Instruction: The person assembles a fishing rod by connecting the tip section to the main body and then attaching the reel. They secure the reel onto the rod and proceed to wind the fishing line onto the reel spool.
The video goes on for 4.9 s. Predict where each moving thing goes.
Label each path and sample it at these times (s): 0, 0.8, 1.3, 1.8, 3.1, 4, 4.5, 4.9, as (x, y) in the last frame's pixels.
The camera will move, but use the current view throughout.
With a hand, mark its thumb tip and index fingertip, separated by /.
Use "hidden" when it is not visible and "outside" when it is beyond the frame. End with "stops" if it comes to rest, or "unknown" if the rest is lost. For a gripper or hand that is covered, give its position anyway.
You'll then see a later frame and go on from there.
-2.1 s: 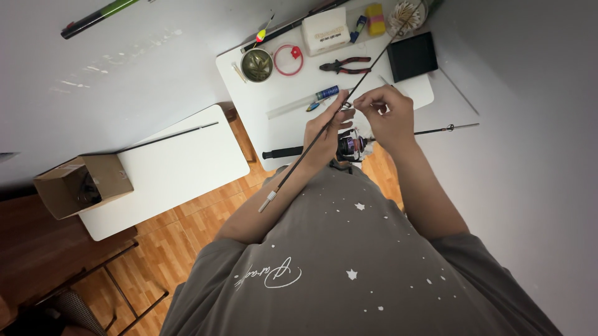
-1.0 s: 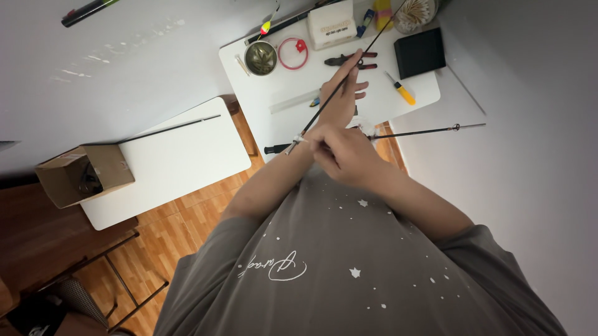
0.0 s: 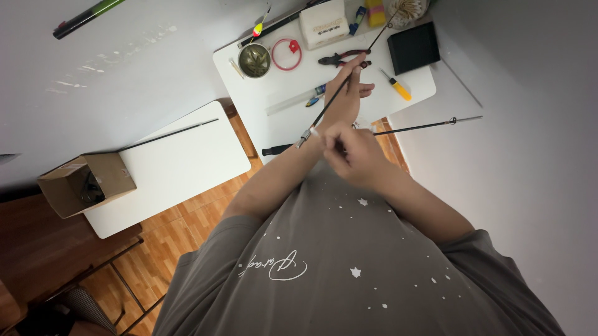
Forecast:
thin black fishing rod tip section: (354, 70) (357, 68) (367, 67) (360, 62) (518, 121) (459, 109) (448, 115) (437, 115)
fishing rod handle section with black and purple reel: (377, 133) (377, 133) (377, 133) (377, 133) (392, 140) (342, 130) (331, 122) (331, 122)
cotton swab: (317, 134) (319, 151) (327, 136) (368, 118) (422, 149) hidden hidden hidden
left hand: (358, 68)/(365, 54) (362, 73)/(370, 59) (363, 75)/(371, 63) (337, 77)/(346, 65) (335, 159)/(334, 146) (287, 136)/(298, 128) (279, 116)/(292, 111) (281, 115)/(288, 105)
right hand: (326, 150)/(333, 144) (326, 154)/(324, 147) (334, 142)/(330, 133) (374, 119)/(374, 112) (416, 150)/(421, 148) (428, 146)/(433, 143) (423, 150)/(425, 148) (417, 145)/(419, 143)

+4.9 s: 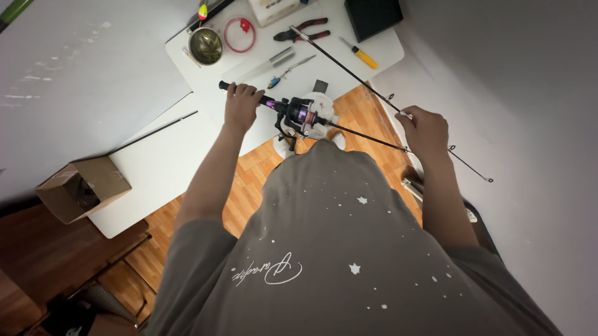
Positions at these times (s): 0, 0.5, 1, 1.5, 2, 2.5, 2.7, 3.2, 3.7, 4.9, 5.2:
thin black fishing rod tip section: (392, 106) (345, 85) (332, 68) (319, 57) (256, 58) stops
fishing rod handle section with black and purple reel: (298, 113) (301, 139) (301, 139) (301, 139) (301, 139) (322, 130) (306, 126) (280, 124) (268, 117) (262, 114) (261, 116)
left hand: (257, 103)/(263, 92) (251, 142)/(248, 121) (244, 189)/(236, 172) (242, 199)/(231, 185) (256, 162)/(255, 143) (363, 151)/(377, 142) (360, 154)/(372, 142) (367, 160)/(374, 152) (374, 149)/(372, 151) (366, 149)/(369, 149) (367, 149)/(367, 151)
right hand: (399, 117)/(402, 114) (326, 82)/(332, 82) (312, 71)/(320, 69) (313, 57)/(313, 50) (392, 104)/(386, 108) (413, 168)/(414, 169) (405, 166)/(408, 167) (387, 161)/(388, 166) (389, 158)/(391, 160) (389, 151)/(389, 150) (385, 154)/(386, 155)

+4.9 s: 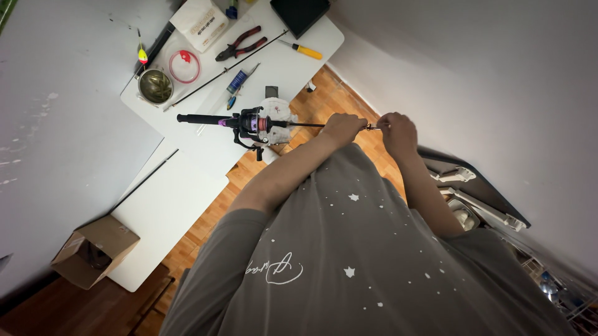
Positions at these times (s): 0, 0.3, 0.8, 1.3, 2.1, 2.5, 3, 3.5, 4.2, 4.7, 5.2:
right hand: (380, 124)/(380, 123) (377, 127)/(379, 128) (377, 128)/(377, 128) (383, 124)/(380, 126) (371, 125)/(371, 126) (371, 126)/(371, 127) (376, 134)/(379, 133) (371, 135)/(374, 133) (374, 139)/(375, 138) (402, 136)/(404, 136) (404, 138)/(404, 139)

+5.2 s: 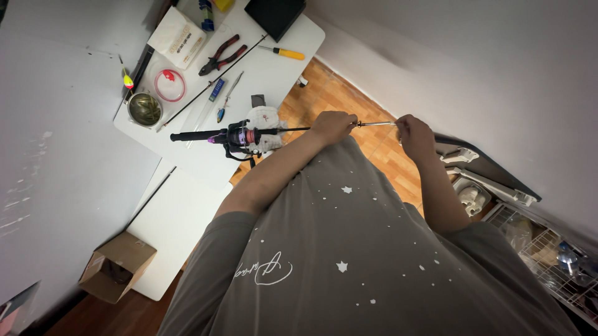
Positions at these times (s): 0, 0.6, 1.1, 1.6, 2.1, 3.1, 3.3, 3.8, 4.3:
right hand: (398, 123)/(399, 124) (398, 119)/(397, 119) (391, 119)/(393, 119) (399, 120)/(392, 118) (392, 119)/(393, 119) (392, 118)/(394, 120) (400, 117)/(400, 118) (406, 114)/(406, 117) (408, 114)/(408, 117)

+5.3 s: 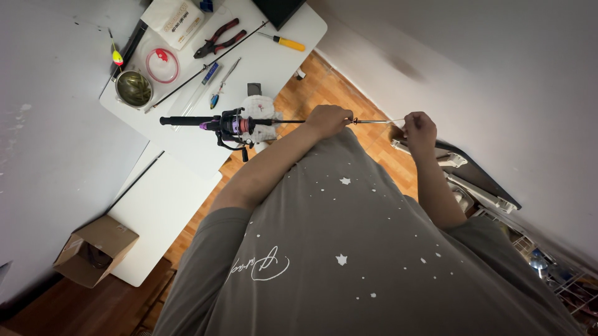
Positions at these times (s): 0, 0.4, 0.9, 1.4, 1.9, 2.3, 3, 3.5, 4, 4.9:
fishing rod handle section with black and purple reel: (231, 123) (231, 123) (231, 121) (232, 123) (247, 124) (259, 122) (282, 111) stops
cotton swab: (398, 119) (396, 120) (393, 122) (403, 111) (362, 94) (304, 122) (318, 118) (293, 54) (282, 25) (282, 25)
left hand: (349, 122)/(348, 121) (348, 122)/(348, 121) (348, 121)/(349, 120) (347, 122)/(348, 120) (321, 138)/(329, 126) (239, 124)/(240, 115) (239, 126)/(240, 116) (243, 132)/(242, 123) (238, 141)/(234, 132) (256, 115)/(252, 92)
right hand: (406, 116)/(406, 119) (390, 117)/(389, 125) (396, 121)/(395, 123) (415, 109)/(412, 113) (376, 97)/(379, 101) (314, 126)/(320, 127) (325, 118)/(332, 117) (300, 48)/(304, 48) (285, 21)/(281, 17) (353, 89)/(350, 89)

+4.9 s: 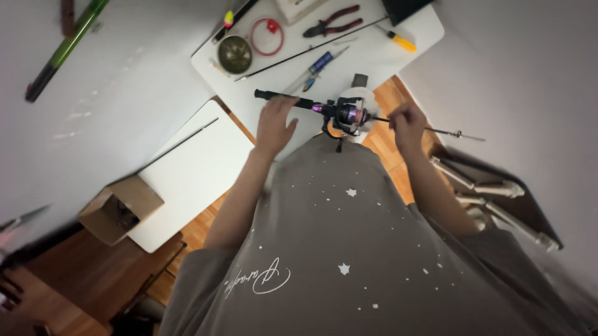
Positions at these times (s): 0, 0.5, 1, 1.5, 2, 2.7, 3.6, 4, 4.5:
left hand: (296, 121)/(297, 99) (318, 115)/(316, 106) (311, 119)/(313, 108) (308, 119)/(312, 109) (311, 120)/(311, 109) stops
right hand: (398, 114)/(395, 115) (353, 143)/(350, 143) (355, 138)/(352, 141) (358, 130)/(364, 131) (350, 143)/(357, 127) (336, 147)/(330, 129) (330, 131)/(326, 128) (334, 133)/(335, 133) (364, 131)/(364, 130)

